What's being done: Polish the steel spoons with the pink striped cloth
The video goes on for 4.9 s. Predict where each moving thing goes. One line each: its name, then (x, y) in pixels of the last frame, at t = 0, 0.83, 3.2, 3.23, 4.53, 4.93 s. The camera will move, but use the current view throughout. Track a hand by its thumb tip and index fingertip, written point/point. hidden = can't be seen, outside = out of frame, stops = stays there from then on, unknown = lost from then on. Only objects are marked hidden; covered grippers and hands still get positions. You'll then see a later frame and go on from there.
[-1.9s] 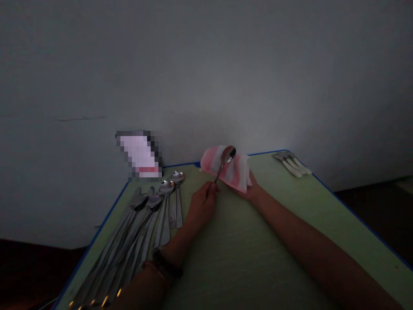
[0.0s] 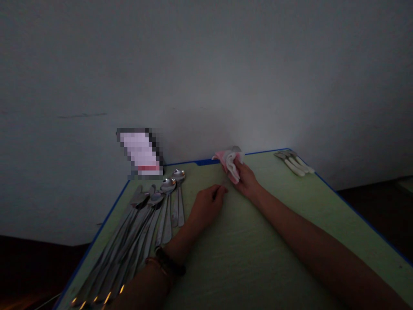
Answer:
pink and white striped cloth: (229, 162) (233, 163) (227, 168) (228, 168) (221, 164) (221, 167)
long steel spoon with oval bowl: (225, 183) (230, 188) (225, 202) (225, 202) (203, 175) (207, 172)
left hand: (225, 188)/(228, 195) (228, 198)/(224, 210) (229, 195)/(225, 209) (229, 194)/(225, 209) (215, 179)/(216, 188) (216, 180)/(216, 175)
right hand: (236, 156)/(231, 157) (239, 155)/(229, 154) (231, 158)/(224, 162) (231, 158)/(223, 162) (217, 178)/(218, 180) (218, 174)/(216, 174)

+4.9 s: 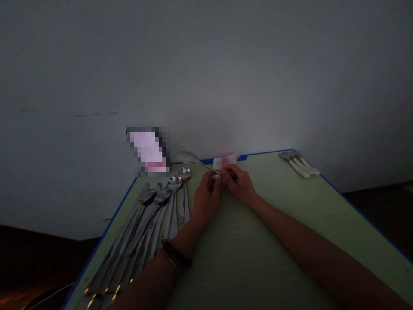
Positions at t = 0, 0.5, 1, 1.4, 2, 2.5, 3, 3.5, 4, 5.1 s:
long steel spoon with oval bowl: (214, 171) (256, 158) (279, 168) (285, 167) (285, 167) (287, 167) (288, 167) (291, 170) stops
left hand: (222, 179)/(221, 174) (228, 188)/(231, 188) (231, 190)/(233, 190) (233, 191)/(233, 191) (232, 191)/(233, 191) (232, 193)/(234, 192) (233, 193)/(233, 192) (216, 181)/(218, 180) (174, 193)/(163, 203) unknown
right hand: (223, 173)/(221, 173) (259, 165)/(256, 156) (282, 174)/(276, 164) (288, 173)/(284, 165) (289, 170)/(285, 166) (291, 170)/(288, 164) (292, 169)/(291, 167) (247, 183)/(244, 172) (216, 181)/(216, 173) (218, 179)/(215, 171)

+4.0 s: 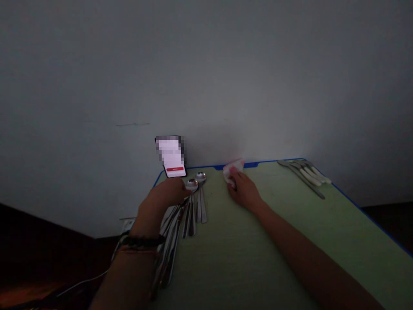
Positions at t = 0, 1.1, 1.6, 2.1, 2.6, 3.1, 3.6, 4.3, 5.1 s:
pink and white striped cloth: (232, 171) (231, 169) (244, 165) (243, 167) (249, 171) (240, 173) (247, 164) (241, 173) (242, 174)
steel spoon with round bowl: (188, 207) hidden (225, 178) (232, 180) (239, 182) (233, 188) (233, 180) (237, 185) (239, 188)
right hand: (230, 184)/(230, 177) (231, 183)/(228, 175) (257, 167)/(257, 165) (256, 168)/(256, 164) (257, 165)/(249, 163) (246, 171)/(242, 169) (263, 163)/(251, 165) (248, 168)/(244, 170) (247, 169)/(246, 169)

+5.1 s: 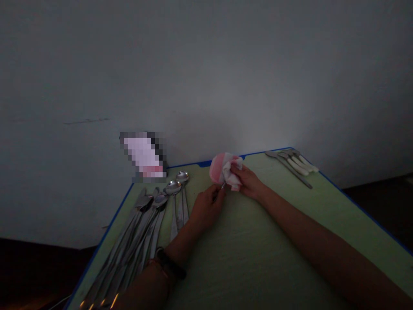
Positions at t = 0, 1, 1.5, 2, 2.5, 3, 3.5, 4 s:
pink and white striped cloth: (226, 171) (228, 167) (231, 170) (235, 169) (234, 171) (234, 171) (231, 172) (231, 173)
left hand: (225, 190)/(225, 197) (223, 188)/(226, 194) (223, 189)/(226, 195) (224, 189)/(227, 196) (222, 187)/(224, 194) (219, 187)/(217, 188) (228, 193)/(225, 200) (229, 193)/(226, 200)
right hand: (230, 166)/(229, 165) (239, 162)/(233, 161) (241, 161)/(230, 160) (243, 158)/(231, 162) (242, 156)/(230, 162) (244, 157)/(233, 157) (241, 158)/(228, 159) (240, 159)/(226, 159)

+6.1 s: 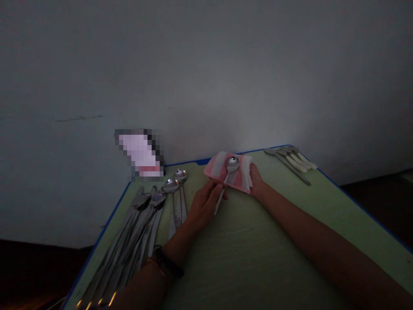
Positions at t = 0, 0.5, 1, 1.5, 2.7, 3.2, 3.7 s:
left hand: (221, 187)/(226, 189) (222, 189)/(227, 188) (221, 192)/(227, 186) (232, 205)/(230, 185) (225, 190)/(228, 189) (220, 189)/(227, 186) (220, 189)/(226, 187)

